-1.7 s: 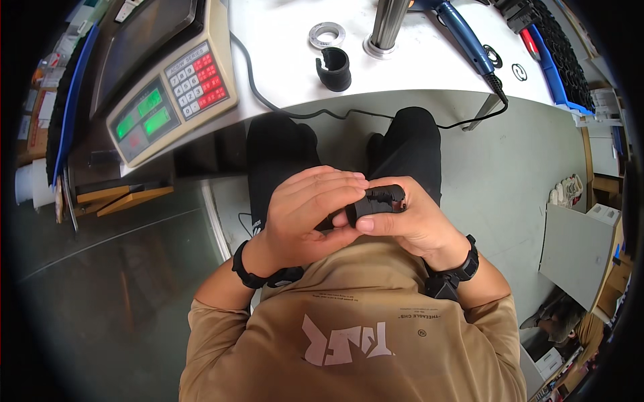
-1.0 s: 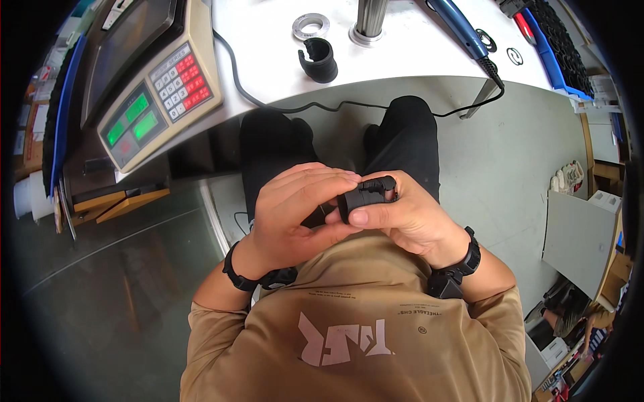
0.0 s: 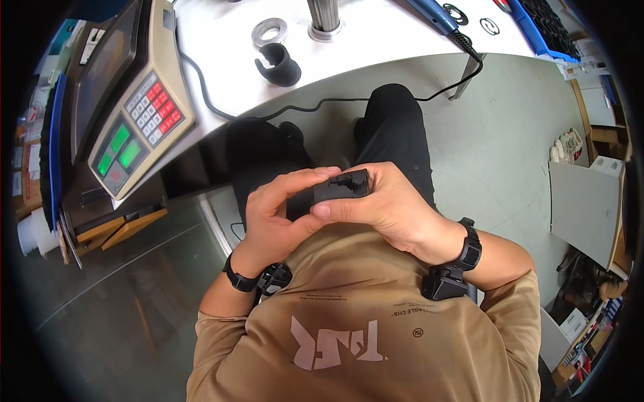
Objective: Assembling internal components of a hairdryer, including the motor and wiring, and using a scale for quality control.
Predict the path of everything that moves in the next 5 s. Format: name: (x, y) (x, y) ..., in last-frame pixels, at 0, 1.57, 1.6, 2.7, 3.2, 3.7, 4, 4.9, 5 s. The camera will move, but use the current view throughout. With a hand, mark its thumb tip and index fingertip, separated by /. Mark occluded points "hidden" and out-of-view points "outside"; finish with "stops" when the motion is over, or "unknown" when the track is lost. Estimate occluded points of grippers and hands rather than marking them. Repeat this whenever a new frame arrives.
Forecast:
black split-ring stack (sleeve): (332, 190) (358, 210) (358, 210) (364, 180) (378, 163) (376, 156) (378, 159) (404, 132) (420, 111)
left hand: (333, 215)/(325, 177) (349, 226)/(332, 186) (348, 227)/(333, 187) (358, 207)/(345, 165) (366, 190)/(361, 150) (366, 180)/(357, 147) (367, 174)/(354, 147) (384, 131)/(372, 111) (393, 119)/(385, 86)
right hand: (319, 211)/(316, 202) (346, 245)/(322, 200) (346, 244)/(322, 199) (348, 206)/(329, 183) (358, 183)/(344, 168) (360, 175)/(363, 170) (362, 181)/(368, 156) (384, 149)/(392, 103) (396, 134)/(400, 92)

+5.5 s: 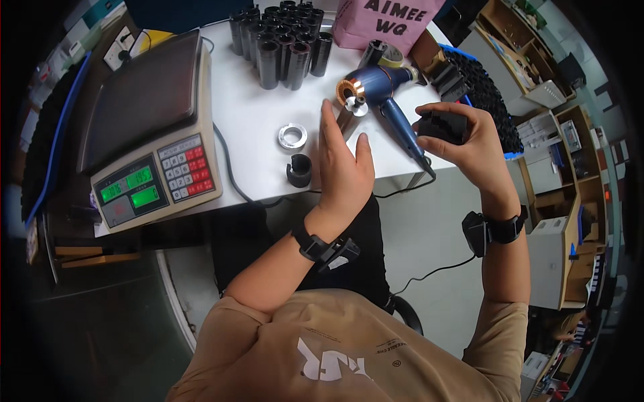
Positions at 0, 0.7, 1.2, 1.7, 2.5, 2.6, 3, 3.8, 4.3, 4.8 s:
black split-ring stack (sleeve): (442, 127) (395, 109) (396, 107) (397, 111) (393, 113) (393, 113) (394, 111) (392, 115) stops
left hand: (364, 136)/(329, 101) (375, 147)/(355, 115) stops
right hand: (419, 144)/(420, 114) (399, 126)/(378, 101) (404, 130)/(381, 106) (404, 133)/(375, 108) (397, 134)/(372, 108) (396, 135)/(370, 108) (403, 137)/(379, 110) (397, 137)/(364, 109) (396, 141)/(377, 112) (393, 145)/(389, 117)

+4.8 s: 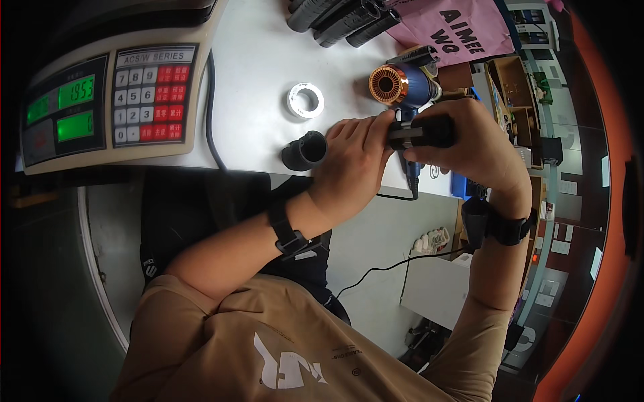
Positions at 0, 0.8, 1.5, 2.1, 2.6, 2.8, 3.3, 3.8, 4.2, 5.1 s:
left hand: (383, 151)/(390, 110) (384, 152)/(391, 112) (386, 150)/(391, 112) (386, 150)/(392, 112) (391, 155)/(393, 107) (393, 150)/(396, 110) (391, 154)/(399, 116) (399, 158)/(443, 132) (397, 153)/(437, 133) (398, 151)/(393, 114)
right hand: (416, 165)/(421, 133) (410, 159)/(411, 120) (403, 158)/(428, 143) (404, 155)/(431, 142) (402, 159)/(427, 138) (396, 149)/(425, 137) (392, 153)/(426, 138) (407, 149)/(413, 129) (409, 152)/(411, 119) (425, 152)/(419, 113)

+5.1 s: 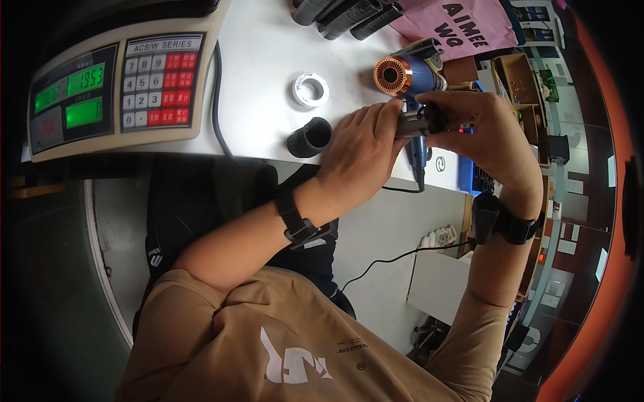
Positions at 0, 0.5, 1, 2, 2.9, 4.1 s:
black split-ring stack (sleeve): (429, 119) (431, 119) (429, 122) (425, 122) hidden (380, 129)
left hand: (403, 141)/(398, 104) (401, 138)/(400, 104) (400, 139)/(400, 105) (400, 140)/(400, 105) (392, 159)/(410, 127) (355, 254)/(356, 250)
right hand: (430, 140)/(423, 102) (434, 141)/(430, 109) (432, 143)/(426, 107) (426, 144)/(422, 106) (424, 140)/(430, 99) (400, 137)/(406, 107)

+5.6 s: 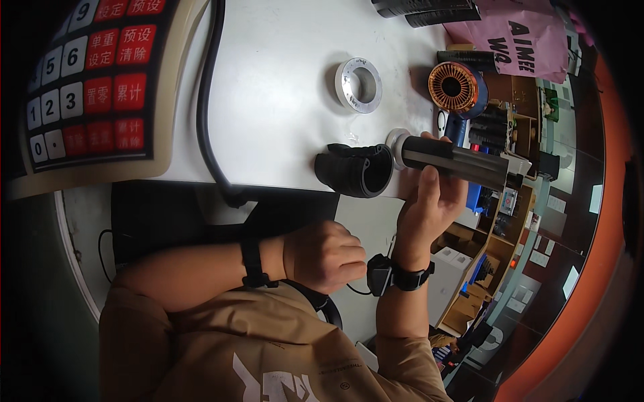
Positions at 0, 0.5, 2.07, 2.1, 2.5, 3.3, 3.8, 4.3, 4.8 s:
black split-ring stack (sleeve): (354, 170) (354, 170) (354, 170) (354, 170) (354, 170) (354, 170) (345, 160) (350, 156) (350, 159)
left hand: (347, 269)/(345, 268) (347, 267)/(345, 265) (342, 268)/(342, 266) (343, 269)/(343, 266) (344, 269)/(344, 267) (331, 272)/(332, 276) (336, 273)/(336, 277) stops
right hand: (426, 166)/(440, 137) (398, 165)/(429, 134) (430, 174)/(451, 138) (433, 175)/(453, 139) (444, 179)/(455, 149) (321, 195)/(360, 149) (323, 180)/(358, 147) (331, 175)/(362, 157) (335, 173)/(359, 158)

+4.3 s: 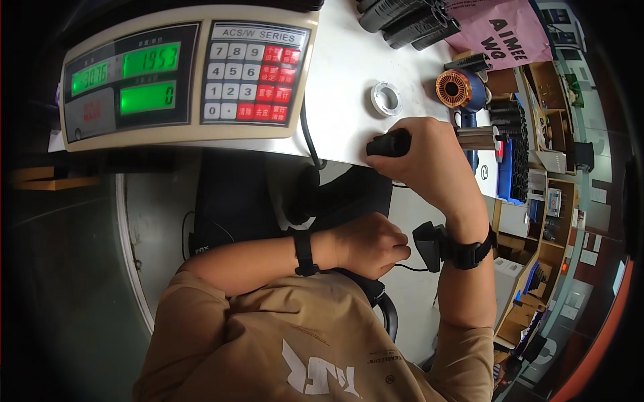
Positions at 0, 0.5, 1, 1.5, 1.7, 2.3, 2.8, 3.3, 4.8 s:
black split-ring stack (sleeve): (388, 145) (389, 148) (392, 155) (393, 159) (403, 164) (426, 227) (431, 260) (428, 271) (433, 269)
left hand: (391, 255)/(389, 255) (391, 254)/(391, 255) (369, 198)/(377, 190) (369, 194)/(378, 179) (376, 194)/(383, 173) (387, 235)/(400, 229) (388, 265)/(409, 258) (392, 274)/(424, 242) (402, 282)/(428, 242)
right hand: (378, 161)/(398, 148) (381, 160)/(396, 150) (383, 168)/(391, 148) (382, 172)/(391, 153) (386, 178)/(393, 155) (395, 241)/(392, 200) (395, 278)/(399, 233) (398, 287)/(395, 249) (408, 290)/(409, 245)

